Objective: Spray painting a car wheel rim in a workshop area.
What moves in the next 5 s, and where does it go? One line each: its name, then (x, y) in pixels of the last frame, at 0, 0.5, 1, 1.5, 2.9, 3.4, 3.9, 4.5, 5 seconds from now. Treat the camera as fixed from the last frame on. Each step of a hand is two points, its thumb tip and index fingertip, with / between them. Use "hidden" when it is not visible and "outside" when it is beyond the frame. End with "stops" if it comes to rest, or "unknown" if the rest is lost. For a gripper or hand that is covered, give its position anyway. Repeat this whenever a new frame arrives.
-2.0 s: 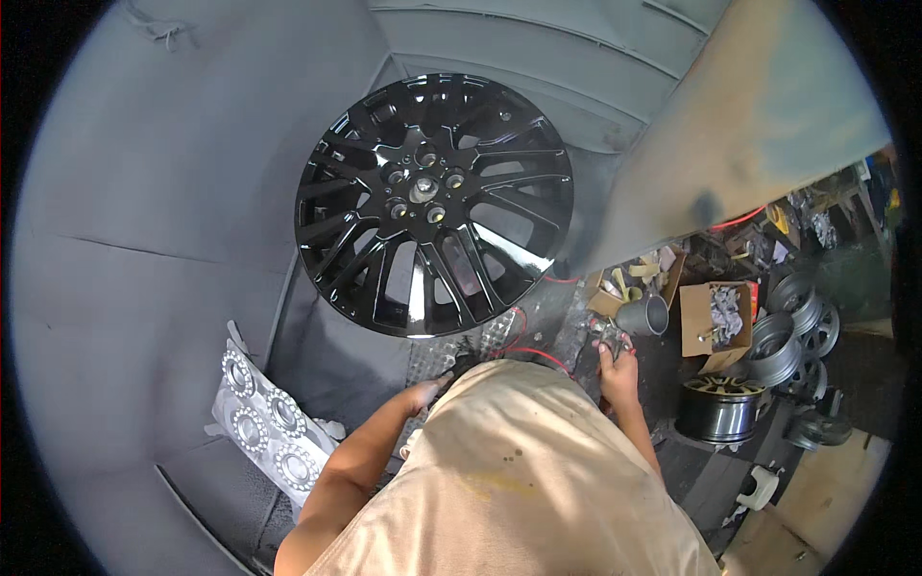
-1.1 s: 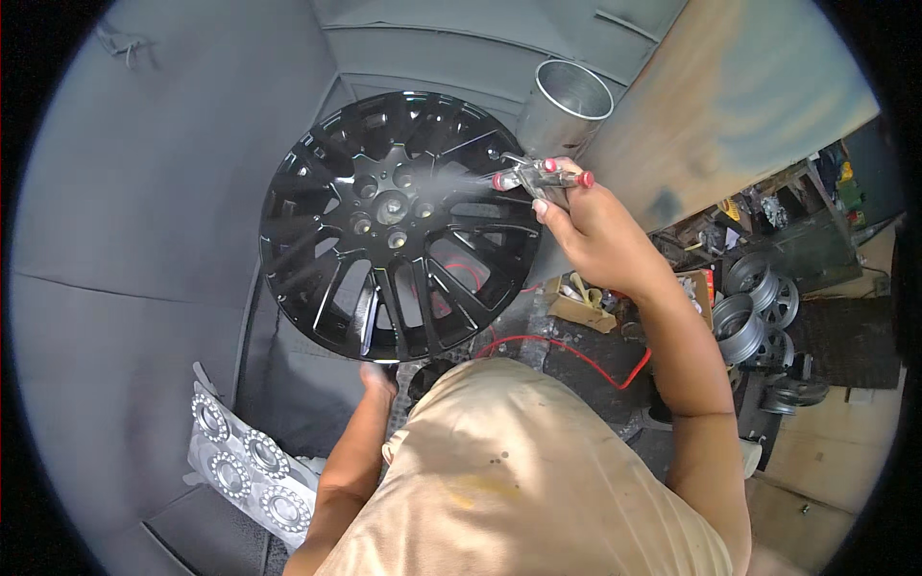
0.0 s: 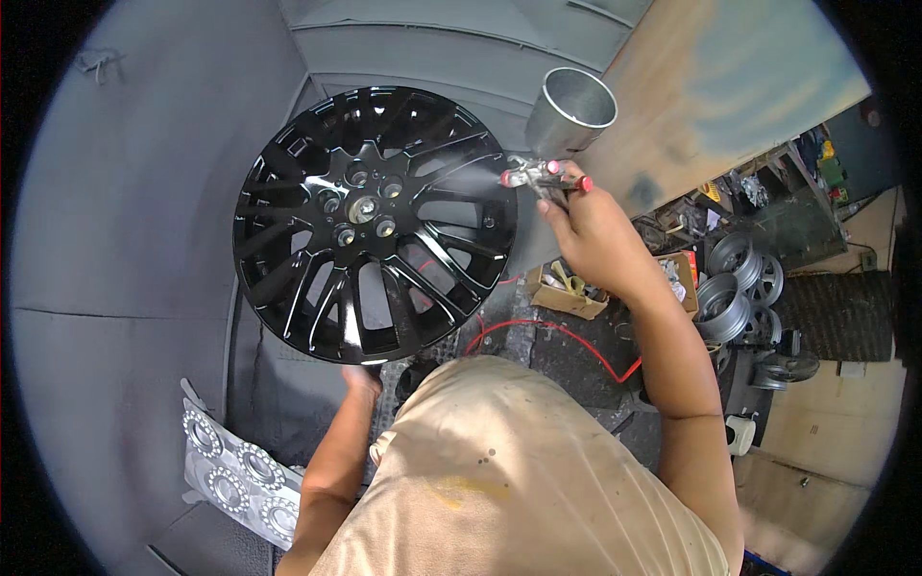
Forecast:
metal spray gun with paint cup: (547, 164) (547, 168) (555, 169) (552, 174) (545, 185) (576, 178) (537, 183) (577, 175) (538, 180)
left hand: (351, 341)/(360, 334) (369, 346)/(380, 343) (334, 332)/(345, 325) (382, 349)/(396, 344) (346, 331)/(358, 327) (372, 343)/(388, 344) (338, 330)/(355, 323) (374, 343)/(391, 340) (353, 336)/(362, 329)
right hand: (545, 207)/(552, 196) (544, 209)/(548, 199) (554, 205)/(561, 185) (548, 210)/(555, 194) (541, 224)/(548, 199) (568, 215)/(575, 193) (538, 218)/(544, 197) (572, 212)/(583, 195) (533, 216)/(543, 191)

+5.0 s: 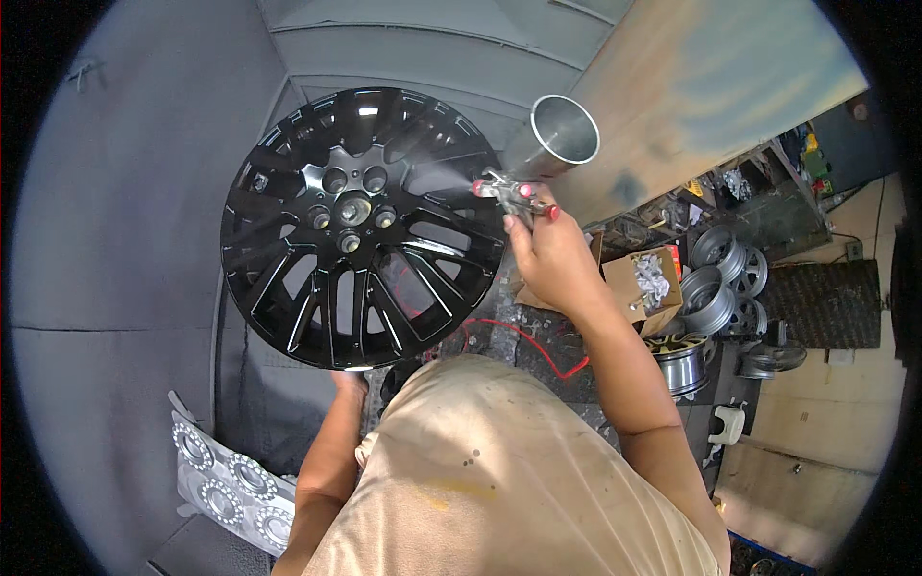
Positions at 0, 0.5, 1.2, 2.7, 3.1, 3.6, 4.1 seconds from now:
glossy black wheel rim: (362, 225) (363, 227) (362, 227) (355, 231) (351, 228) (353, 225) (339, 221)
metal spray gun with paint cup: (520, 183) (539, 188) (554, 184) (560, 181) (516, 207) (564, 184) (566, 291)
left hand: (337, 342)/(346, 334) (312, 324)/(321, 311) (344, 346)/(347, 338) (314, 337)/(330, 326) (315, 320)/(328, 308) (339, 343)/(351, 340) (335, 372)/(343, 368)
right hand: (515, 220)/(525, 194) (535, 224)/(546, 200) (550, 220)/(560, 199) (543, 214)/(554, 192) (510, 248)/(505, 228) (554, 216)/(562, 205) (557, 324)/(546, 318)

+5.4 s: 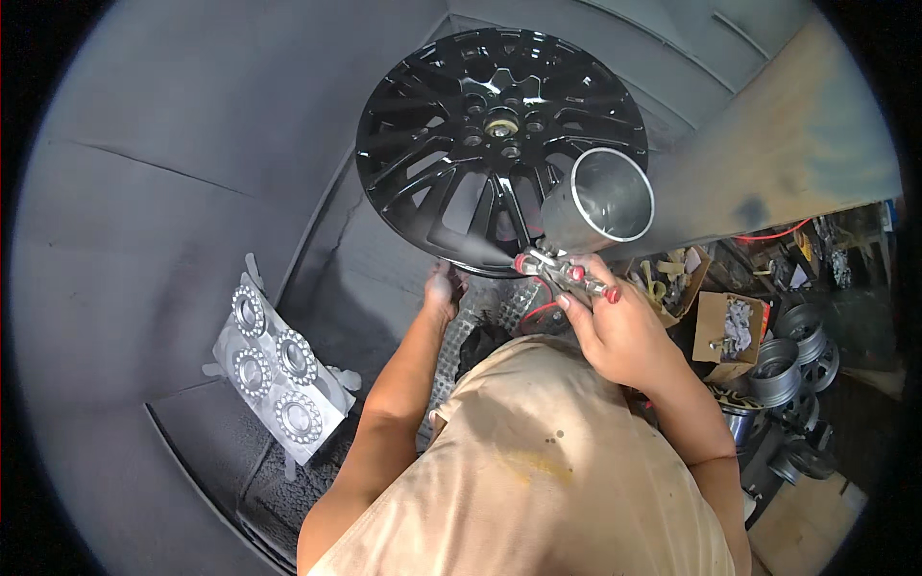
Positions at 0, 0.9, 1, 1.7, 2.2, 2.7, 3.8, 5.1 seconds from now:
metal spray gun with paint cup: (569, 256) (606, 211) (615, 202) (575, 263) (605, 207) (569, 261) (605, 215) (564, 277)
left hand: (446, 260)/(451, 259) (459, 268)/(467, 267) (441, 262)/(447, 259) (476, 279)/(477, 274) (483, 283)/(490, 282) (494, 285)/(497, 282) (493, 288)/(497, 291) (474, 288)/(475, 285)
right hand: (570, 304)/(565, 280) (600, 253)/(604, 241) (608, 244)/(612, 212) (578, 311)/(577, 292) (601, 250)/(603, 222) (569, 307)/(567, 280) (598, 255)/(608, 241) (565, 317)/(563, 292)

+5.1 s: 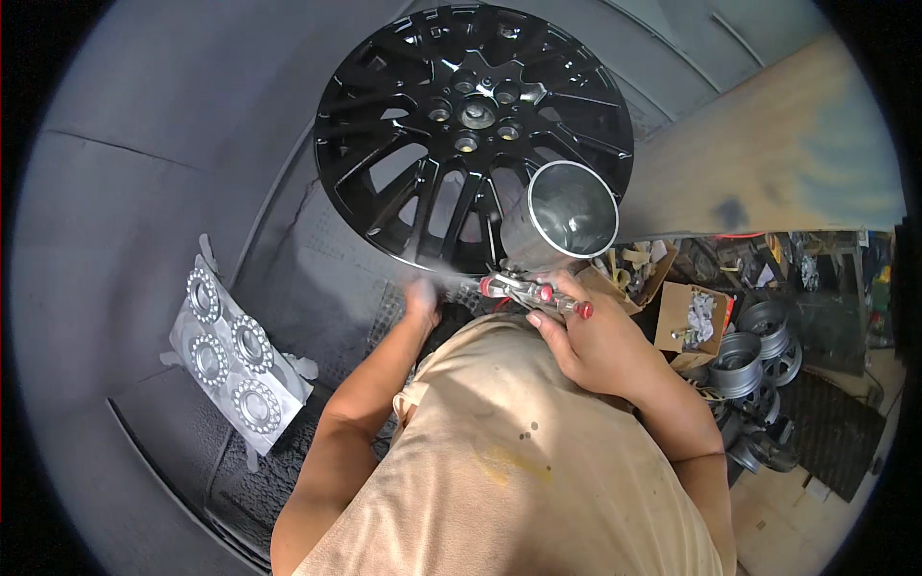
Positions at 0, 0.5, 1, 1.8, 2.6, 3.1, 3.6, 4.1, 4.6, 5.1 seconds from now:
metal spray gun with paint cup: (540, 275) (574, 229) (572, 224) (558, 229) (576, 219) (554, 258) (590, 190) (541, 243) (682, 244) (654, 292)
left hand: (436, 272)/(438, 268) (449, 270)/(454, 267) (466, 271)/(467, 264) (447, 266)/(450, 263) (417, 259)/(419, 251) (442, 268)/(445, 264) (487, 281)/(492, 277) (448, 261)/(453, 263) (460, 314)/(462, 307) (438, 362)/(450, 375)
right hand: (540, 319)/(539, 292) (566, 273)/(576, 258) (564, 267)/(570, 231) (553, 272)/(553, 255) (571, 261)/(573, 230) (551, 305)/(559, 300) (582, 230)/(592, 203) (532, 291)/(535, 285) (655, 265)/(651, 250) (637, 315)/(634, 307)

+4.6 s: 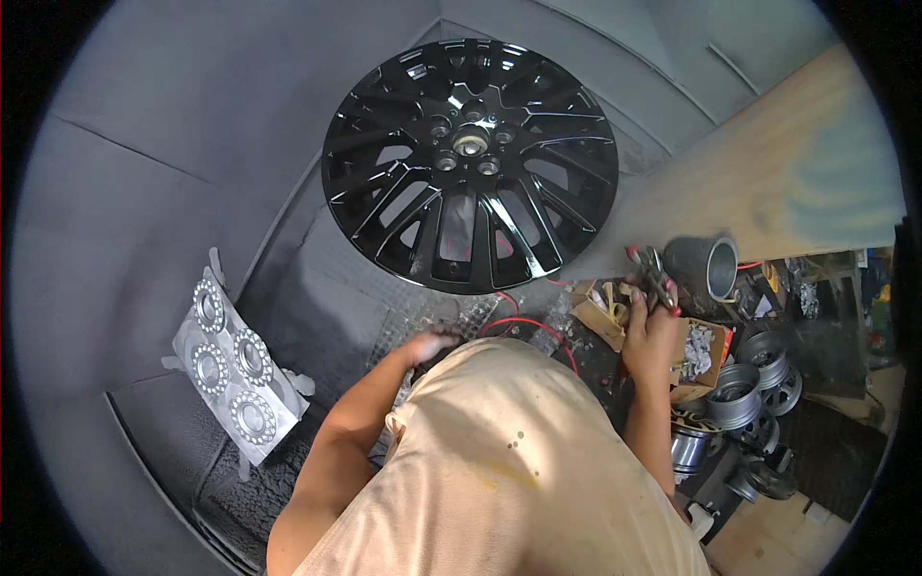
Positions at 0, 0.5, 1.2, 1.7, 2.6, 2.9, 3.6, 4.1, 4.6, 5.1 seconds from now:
glossy black wheel rim: (470, 161) (470, 161) (472, 160) (481, 169) (469, 163) (477, 161) (469, 150) (466, 164) (486, 167) (499, 159)
metal spray gun with paint cup: (667, 276) (644, 325) (596, 160) (623, 140) (578, 155) (598, 109) (580, 115) (593, 184) (699, 216) (678, 260)
left hand: (455, 340)/(458, 335) (432, 386)/(443, 399) (394, 290)/(394, 281) (374, 181)/(380, 179) (457, 315)/(454, 306) (461, 311)/(453, 302) (442, 321)/(441, 305) (388, 218)/(394, 215) (416, 272)/(419, 263) (476, 294)/(478, 297)
right hand: (640, 296)/(637, 282) (626, 346)/(624, 339) (585, 206)/(584, 180) (611, 181)/(616, 155) (580, 199)/(576, 167) (594, 154)/(590, 123) (569, 155)/(572, 133) (585, 223)/(587, 198) (678, 237)/(680, 228) (665, 286)/(663, 267)

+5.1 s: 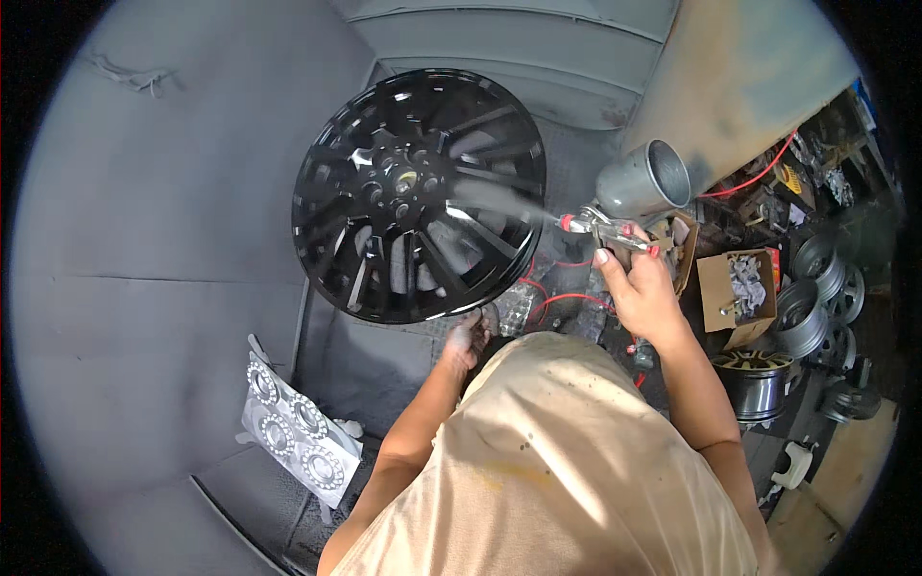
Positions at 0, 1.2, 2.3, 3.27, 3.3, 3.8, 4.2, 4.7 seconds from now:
metal spray gun with paint cup: (614, 219) (642, 236) (614, 268) (558, 296) (564, 295) (646, 301) (652, 269) (488, 89)
left hand: (477, 310)/(481, 313) (440, 325)/(446, 320) (440, 330)/(443, 323) (445, 326)/(447, 317) (445, 326)/(447, 317) (512, 299)/(521, 288) (518, 356)/(523, 342) (394, 301)/(397, 291)
right hand: (606, 253)/(602, 232) (633, 266)/(630, 254) (609, 297)/(608, 277) (568, 331)/(557, 307) (569, 331)/(557, 307) (637, 328)/(631, 314) (644, 307)/(640, 291) (490, 138)/(487, 134)

